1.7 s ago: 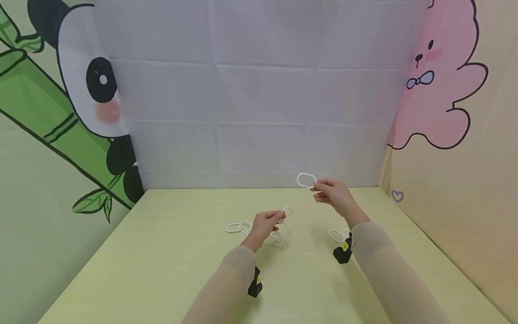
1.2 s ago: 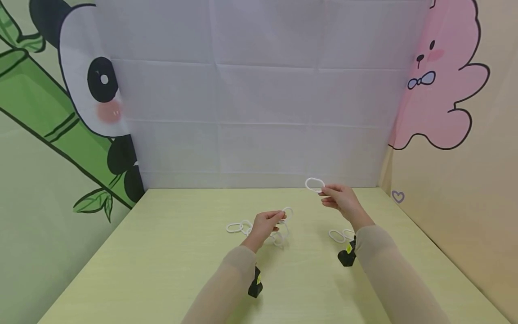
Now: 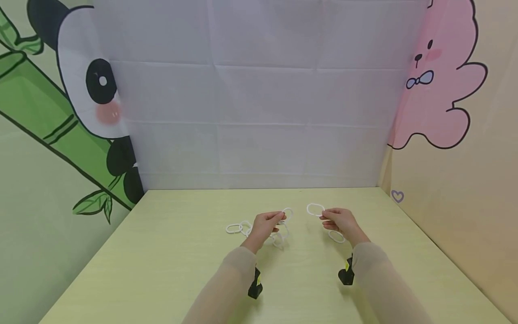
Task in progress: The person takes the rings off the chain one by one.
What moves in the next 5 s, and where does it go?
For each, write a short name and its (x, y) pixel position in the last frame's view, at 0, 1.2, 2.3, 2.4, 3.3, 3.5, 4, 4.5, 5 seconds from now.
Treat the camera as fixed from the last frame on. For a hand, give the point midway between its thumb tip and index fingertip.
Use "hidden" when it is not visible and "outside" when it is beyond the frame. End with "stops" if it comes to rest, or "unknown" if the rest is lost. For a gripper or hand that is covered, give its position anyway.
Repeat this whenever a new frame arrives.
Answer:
white oval plastic ring: (316, 210) (317, 226) (317, 234) stops
right hand: (315, 212) (316, 226) (315, 233) (315, 233) (315, 235) (315, 236) (314, 236) (315, 228) (312, 213)

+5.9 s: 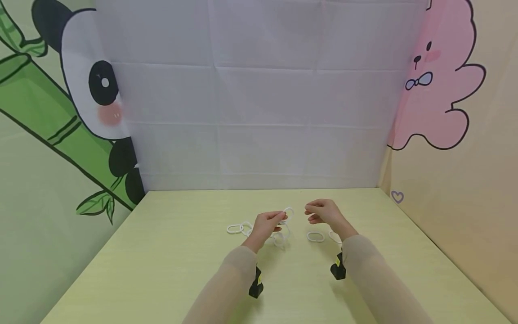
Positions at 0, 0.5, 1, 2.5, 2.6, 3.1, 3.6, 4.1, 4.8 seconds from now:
white oval plastic ring: hidden (288, 215) (289, 215) (294, 212) (294, 213) (296, 214) (296, 217) (299, 222) (297, 223)
right hand: (298, 207) (290, 210) (286, 211) (291, 206) (291, 205) (291, 207) (288, 212) stops

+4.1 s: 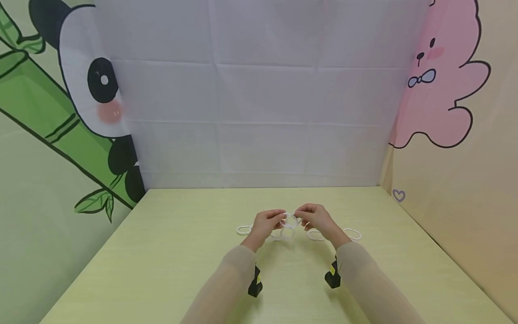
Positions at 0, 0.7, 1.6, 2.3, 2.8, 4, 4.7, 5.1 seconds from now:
white oval plastic ring: (299, 221) (297, 223) (297, 223) (297, 225) (299, 223) (323, 212) (339, 219) (349, 225)
right hand: (287, 213) (287, 215) (288, 217) (289, 217) (293, 214) (318, 206) (335, 213) (343, 219)

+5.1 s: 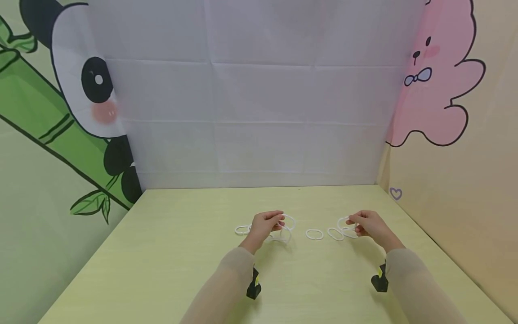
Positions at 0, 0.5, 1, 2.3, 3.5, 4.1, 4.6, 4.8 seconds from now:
white oval plastic ring: (346, 224) (351, 231) (353, 237) (351, 245) stops
right hand: (341, 218) (345, 226) (346, 232) (345, 242) (346, 243) (346, 244) (347, 227) (345, 219)

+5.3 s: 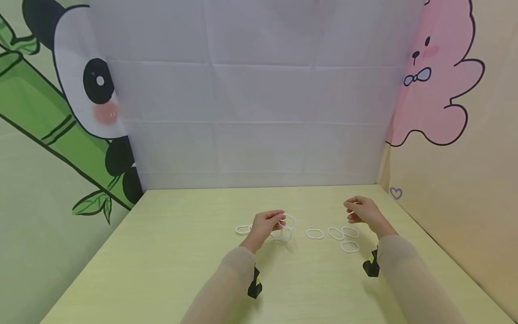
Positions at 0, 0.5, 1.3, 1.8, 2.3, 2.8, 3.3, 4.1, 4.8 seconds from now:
right hand: (337, 203) (322, 196) (301, 197) (290, 204) (283, 211) (282, 216) (282, 216) (282, 214) (285, 210)

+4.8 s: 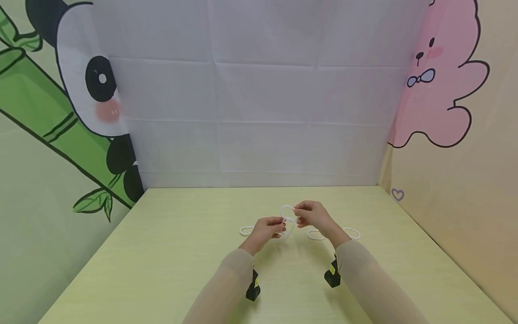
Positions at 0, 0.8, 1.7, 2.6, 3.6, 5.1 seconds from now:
white oval plastic ring: (289, 213) (291, 217) (291, 221) stops

